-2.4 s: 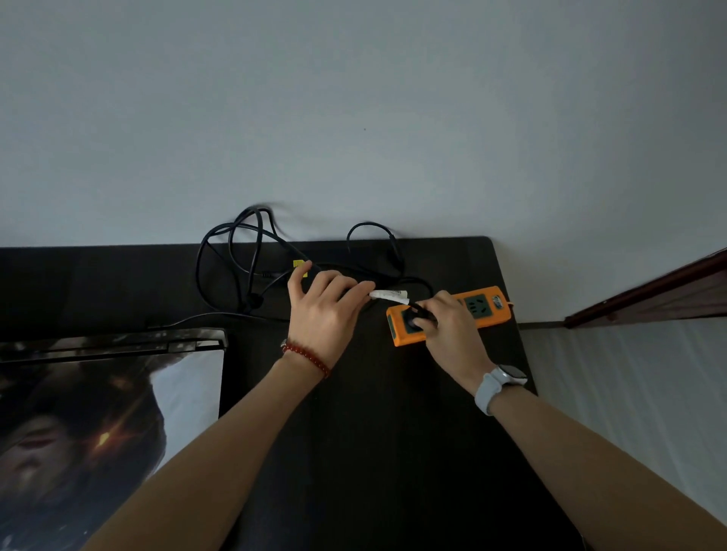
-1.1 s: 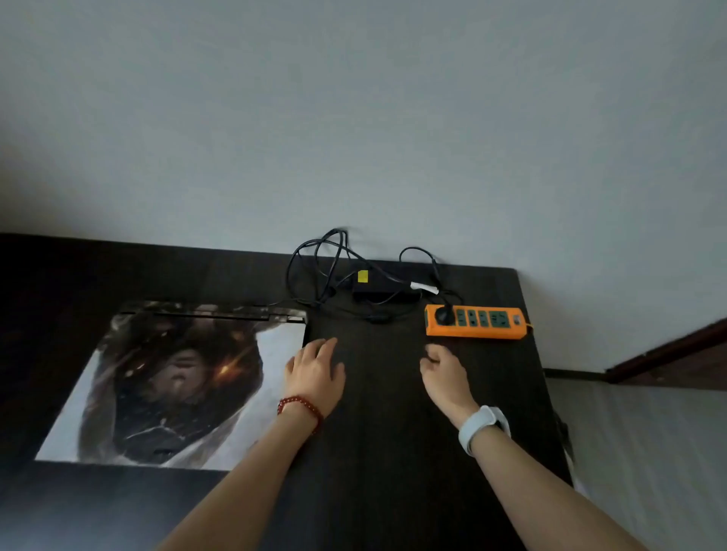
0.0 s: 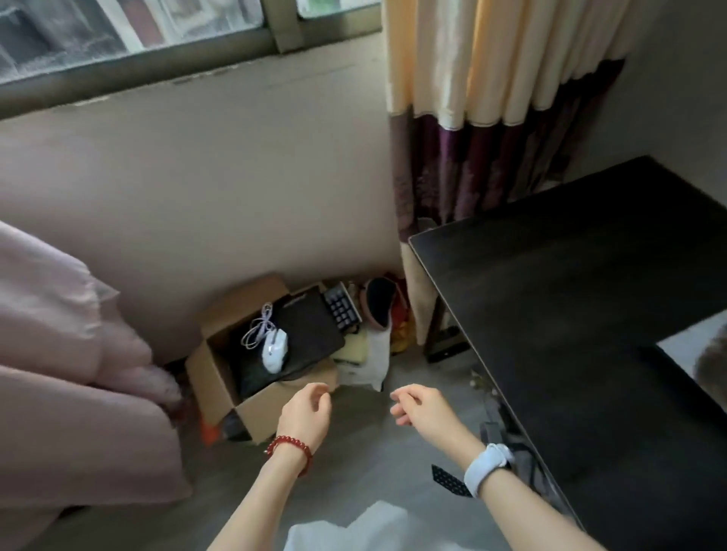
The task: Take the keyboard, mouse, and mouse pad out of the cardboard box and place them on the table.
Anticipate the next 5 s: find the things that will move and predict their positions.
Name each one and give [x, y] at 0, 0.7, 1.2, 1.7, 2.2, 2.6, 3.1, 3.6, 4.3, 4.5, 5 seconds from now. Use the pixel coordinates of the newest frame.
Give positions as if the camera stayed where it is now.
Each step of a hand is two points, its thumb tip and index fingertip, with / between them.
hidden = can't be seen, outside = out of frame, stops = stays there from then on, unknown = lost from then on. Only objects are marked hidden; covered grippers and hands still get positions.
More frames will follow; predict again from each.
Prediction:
white wired mouse: [274, 350] [265, 326] [272, 341] [271, 332] [274, 332] [273, 334] [263, 336] [251, 337] [234, 308] [229, 290] [317, 251]
black and green mouse pad: [293, 339] [293, 339] [293, 339] [293, 339] [293, 339] [290, 343] [290, 354] [283, 356] [306, 306] [306, 296] [403, 259]
black wired keyboard: [338, 309] [325, 297] [331, 303] [330, 310] [340, 318] [356, 325] [367, 345] [363, 374] [410, 332] [422, 340] [543, 370]
left hand: [324, 391]/[328, 385] [281, 335]/[251, 332] [288, 336]/[261, 315] [276, 327]/[268, 309] [279, 323]/[276, 309] [275, 326]/[272, 314] [264, 332]/[260, 319] [250, 333]/[245, 321] [235, 296]/[233, 282] [232, 274]/[230, 258] [339, 213]/[343, 188]
right hand: [401, 394]/[389, 400] [327, 298]/[340, 286] [318, 303]/[341, 280] [309, 308]/[335, 281] [320, 314]/[329, 279] [300, 320]/[297, 297] [302, 332]/[309, 312] [289, 330]/[291, 307] [313, 287]/[314, 262] [316, 275]/[322, 248] [432, 249]/[454, 208]

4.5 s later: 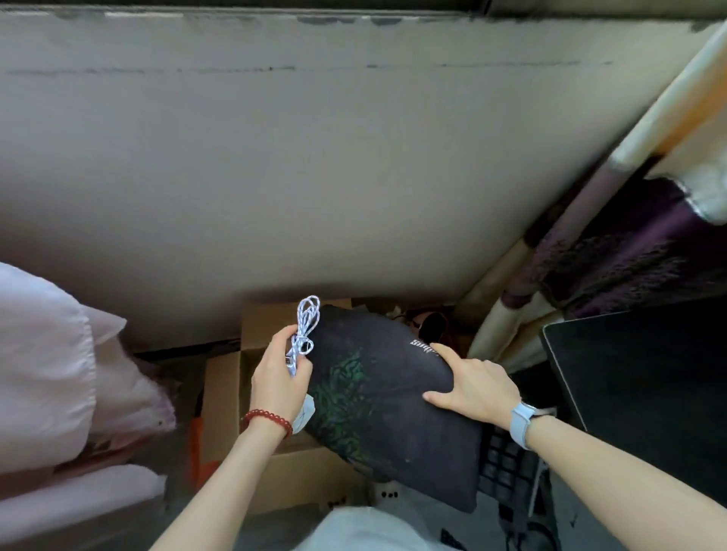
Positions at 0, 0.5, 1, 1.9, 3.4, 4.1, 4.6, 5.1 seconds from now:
white wired mouse: [302, 412] [533, 499] outside outside outside outside outside outside
black and green mouse pad: [392, 403] outside outside outside outside outside outside outside
black wired keyboard: [505, 460] outside outside outside outside stops
left hand: [299, 357]/[300, 329] [582, 418]/[610, 379] outside outside outside outside outside outside
right hand: [422, 388]/[430, 336] outside outside outside outside unknown

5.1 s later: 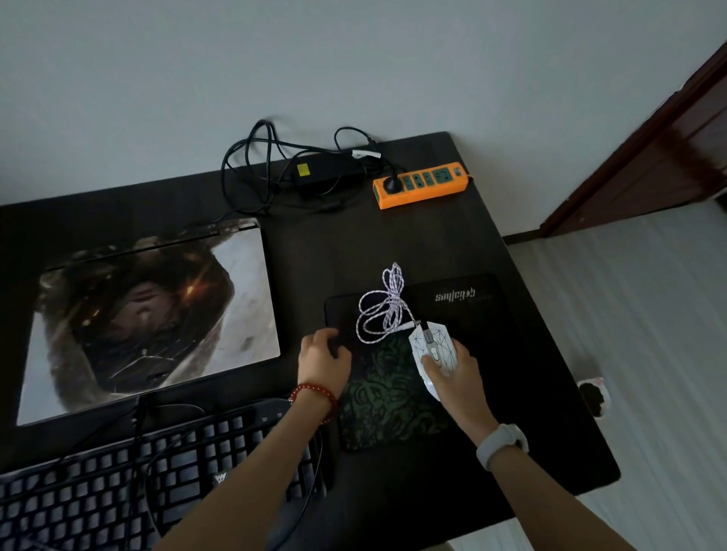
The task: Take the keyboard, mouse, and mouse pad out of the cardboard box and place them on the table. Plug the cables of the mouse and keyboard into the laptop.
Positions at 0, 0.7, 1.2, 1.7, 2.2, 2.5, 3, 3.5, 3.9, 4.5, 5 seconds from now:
white wired mouse: [434, 357] [447, 348] stops
left hand: [341, 347]/[335, 330] [362, 369]/[335, 346] [363, 368]/[336, 346] [359, 371]/[333, 351] [359, 369]/[335, 349] [352, 367]/[333, 348] [295, 336]/[303, 328] [258, 311]/[267, 304] [254, 311]/[261, 303] [258, 295]/[246, 270] [258, 296]/[245, 275]
right hand: [420, 358]/[438, 340] [482, 338]/[501, 327] [496, 324]/[504, 313] [506, 318]/[510, 309] [506, 312]/[509, 304] [464, 301]/[467, 281] [385, 286]/[400, 296] [354, 271]/[354, 260] [334, 222]/[333, 218] [297, 283]/[288, 267] [298, 293]/[292, 288]

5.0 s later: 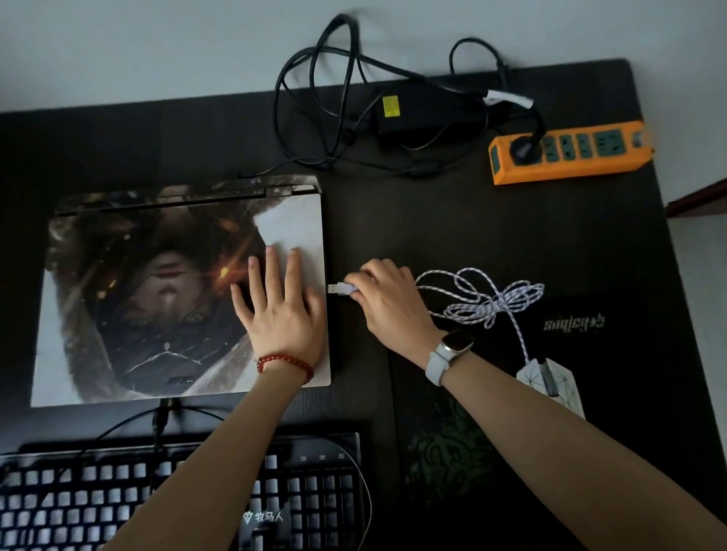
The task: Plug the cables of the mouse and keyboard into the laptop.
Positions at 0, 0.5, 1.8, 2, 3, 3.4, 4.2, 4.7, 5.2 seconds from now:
black wired keyboard: [170, 498] [170, 498] [170, 498] [170, 498] [170, 498] [170, 498] [170, 498] [185, 491] [211, 477]
left hand: [306, 291]/[291, 254] [306, 289]/[291, 254] [306, 291]/[291, 255] [306, 292]/[291, 254] [307, 290]/[292, 255] [308, 290]/[294, 257] [214, 416]/[215, 384] [122, 452]/[100, 420] [110, 461]/[113, 435]
right hand: [357, 290]/[351, 281] [359, 293]/[352, 285] [367, 291]/[357, 279] [373, 286]/[357, 275] [351, 294]/[343, 282] [349, 294]/[341, 282] [325, 405]/[304, 389] [230, 488]/[240, 435] [158, 524]/[167, 502]

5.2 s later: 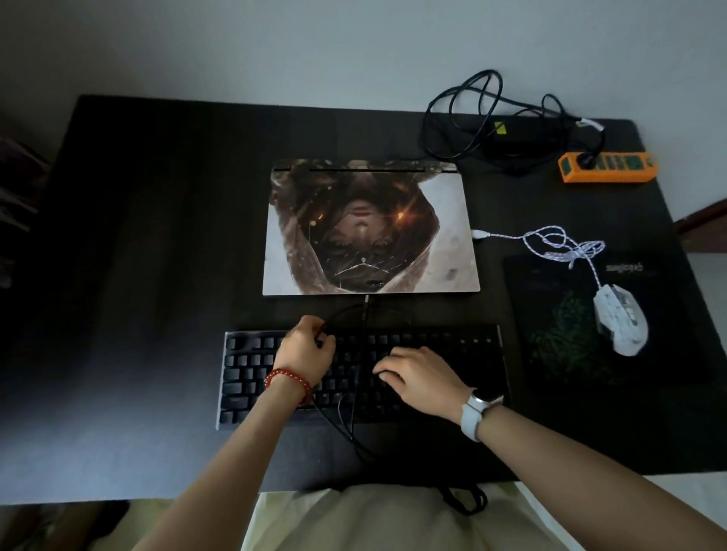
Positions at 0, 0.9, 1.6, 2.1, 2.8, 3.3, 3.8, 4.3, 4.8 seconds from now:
left hand: [330, 332]/[321, 321] [327, 391]/[317, 378] [150, 270]/[165, 255] [117, 235]/[130, 228] [153, 221]/[144, 183] [179, 246]/[178, 248] [222, 251]/[228, 236] [239, 240]/[241, 222] [249, 242]/[246, 242]
right hand: [380, 368]/[371, 364] [351, 322]/[356, 309] [271, 275]/[279, 276] [255, 275]/[257, 269] [247, 251]/[239, 258] [227, 259]/[224, 253] [237, 251]/[234, 236] [285, 235]/[285, 213] [286, 234]/[289, 213]

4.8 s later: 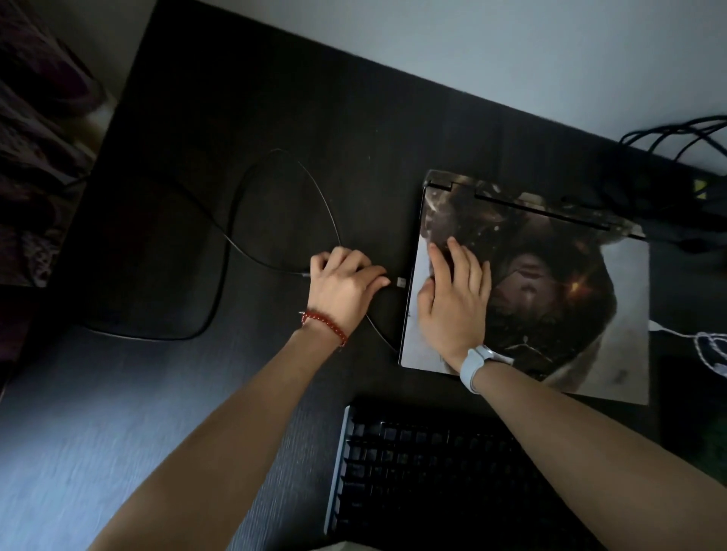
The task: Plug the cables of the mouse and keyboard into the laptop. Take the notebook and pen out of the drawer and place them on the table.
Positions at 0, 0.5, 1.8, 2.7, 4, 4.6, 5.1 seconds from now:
left hand: [381, 279]/[374, 276] [385, 272]/[381, 272] [389, 282]/[389, 270] outside outside unknown
right hand: [432, 281]/[434, 248] [432, 281]/[435, 247] [427, 289]/[431, 252] outside outside unknown

